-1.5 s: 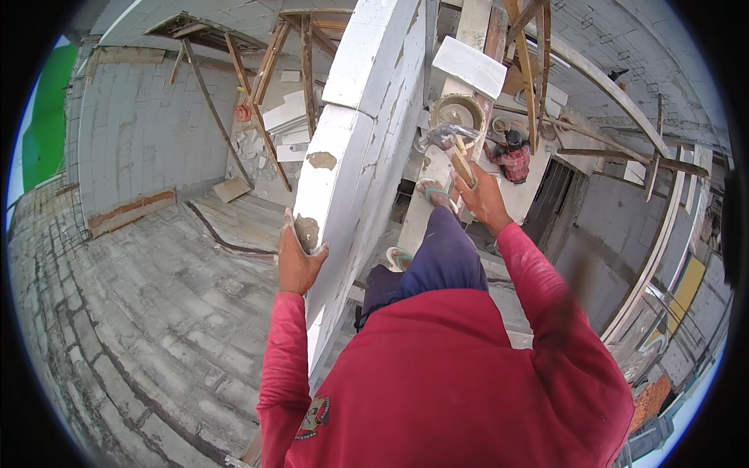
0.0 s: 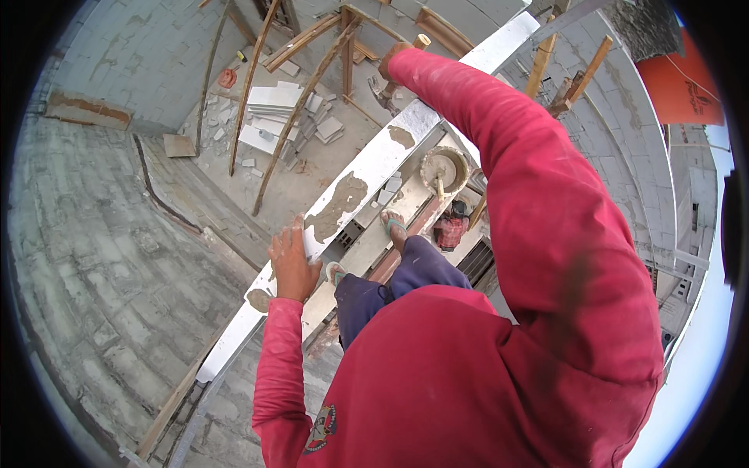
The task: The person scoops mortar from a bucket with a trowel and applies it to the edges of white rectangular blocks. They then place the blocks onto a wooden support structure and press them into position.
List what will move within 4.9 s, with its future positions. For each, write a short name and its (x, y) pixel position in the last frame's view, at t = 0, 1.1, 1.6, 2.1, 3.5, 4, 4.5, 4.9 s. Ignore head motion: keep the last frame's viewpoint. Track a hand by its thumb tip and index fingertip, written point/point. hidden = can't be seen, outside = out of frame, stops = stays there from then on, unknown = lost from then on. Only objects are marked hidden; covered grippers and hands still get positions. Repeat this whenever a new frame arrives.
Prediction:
hammer with wooden handle: (390, 87) (391, 84) (385, 82) (391, 88) (384, 65) (387, 68) (396, 78) (383, 72)
right hand: (399, 81)/(397, 78) (401, 78)/(399, 72) (400, 79)/(396, 71) (402, 82)/(401, 75) (408, 58)/(405, 56) (408, 67)/(406, 61) (412, 69)/(411, 66) (415, 77)/(414, 65)

